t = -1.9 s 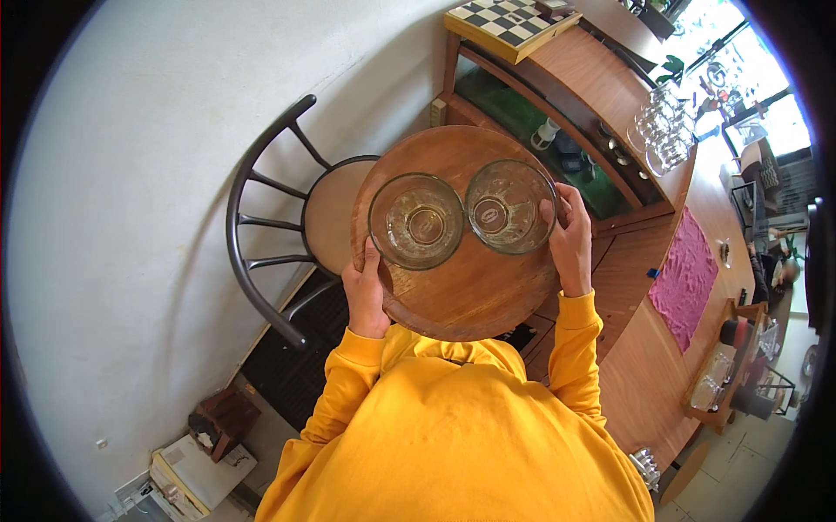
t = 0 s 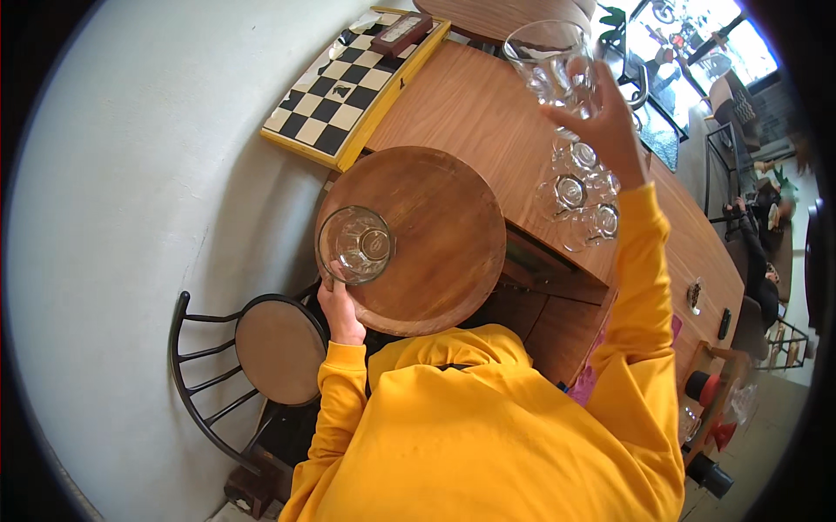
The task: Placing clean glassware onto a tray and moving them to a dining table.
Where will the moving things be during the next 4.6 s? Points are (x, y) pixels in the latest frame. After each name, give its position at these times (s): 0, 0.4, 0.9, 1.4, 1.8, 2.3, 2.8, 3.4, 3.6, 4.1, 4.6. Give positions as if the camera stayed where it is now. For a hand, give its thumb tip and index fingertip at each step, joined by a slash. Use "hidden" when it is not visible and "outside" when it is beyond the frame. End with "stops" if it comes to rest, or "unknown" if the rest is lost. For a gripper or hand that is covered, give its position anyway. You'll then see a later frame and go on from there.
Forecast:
round wooden tray: (410, 240) (397, 246) (400, 243) (404, 239) (403, 239) (394, 240) (389, 252) (371, 259) (381, 248) (393, 242) (391, 246)
clear drinking glass: (554, 68) (545, 78) (545, 97) (548, 101) (552, 100) (565, 86) stops
clear drinking glass: (358, 244) (341, 261) (346, 265) (352, 260) (351, 258) (359, 250) (352, 258) (523, 91) (533, 115) (539, 123) (541, 126)
left hand: (333, 263)/(341, 257) (323, 277)/(329, 272) (327, 278)/(335, 274) (329, 274)/(337, 269) (329, 275)/(336, 269) (326, 276)/(336, 270) (319, 286)/(332, 281) (302, 290)/(310, 289) (309, 276)/(317, 280) (317, 268)/(324, 272) (314, 274)/(323, 278)
right hand: (537, 121)/(564, 77) (561, 89)/(556, 51) (564, 106)/(549, 80) (565, 107)/(551, 81) (567, 105)/(553, 80) (463, 173)/(422, 132) (375, 277)/(340, 223) (546, 106)/(527, 65) (561, 121)/(536, 88) (561, 130)/(542, 108) (563, 129)/(543, 109)

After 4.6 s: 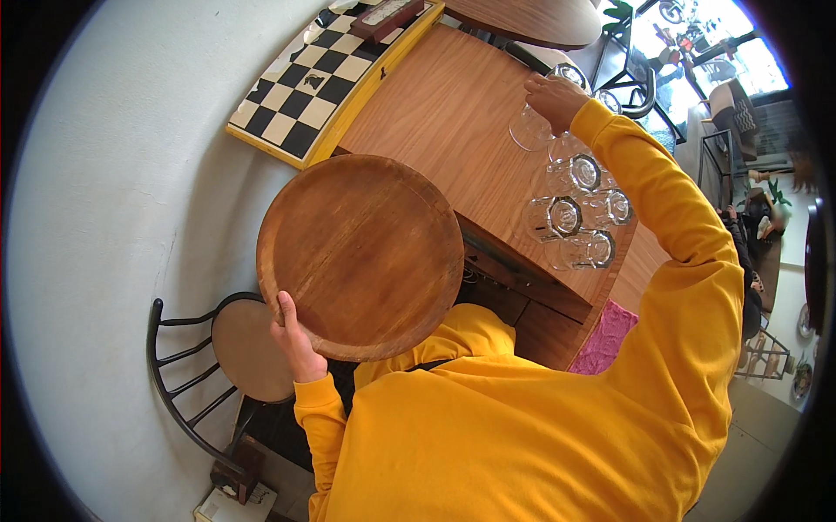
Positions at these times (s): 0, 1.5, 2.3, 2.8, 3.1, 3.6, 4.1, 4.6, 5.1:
round wooden tray: (361, 257) (258, 392) (262, 516) (248, 516) outside outside outside outside outside
left hand: (280, 292)/(291, 289) (241, 427)/(247, 410) outside outside outside outside outside outside outside
right hand: (556, 129)/(537, 106) (250, 335)/(230, 307) (213, 494)/(208, 492) (210, 493)/(206, 494) (208, 512)/(206, 512) outside outside stops

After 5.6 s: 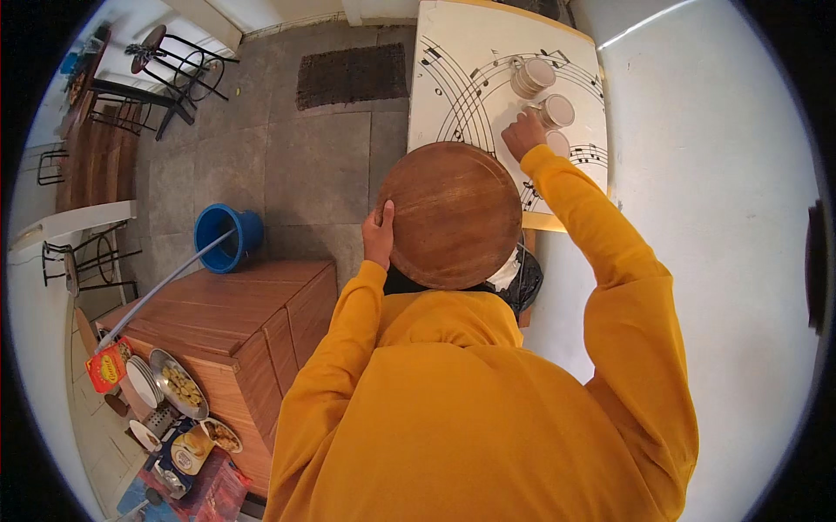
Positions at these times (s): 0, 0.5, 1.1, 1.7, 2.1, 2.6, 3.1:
round wooden tray: (449, 215) (455, 210) (463, 198) (464, 192) (462, 194) (456, 197) (440, 194)
beige ribbed mug: (553, 146) (566, 154) (471, 178) (460, 181) (457, 185) (448, 189) (428, 190)
beige ribbed mug: (554, 112) (554, 112) (554, 112) (554, 112) (554, 112) (557, 114) (523, 123)
left hand: (390, 200)/(390, 202) (396, 194)/(396, 198) (404, 182)/(405, 186) (401, 182)/(404, 184) (401, 183)/(407, 186) (390, 193)/(397, 195) (373, 196)/(381, 199)
right hand: (513, 138)/(516, 140) (569, 138)/(582, 142) (492, 196)/(483, 202) (475, 201)/(471, 206) (519, 154)/(519, 145) (520, 113)/(524, 117) (547, 133)/(545, 145)

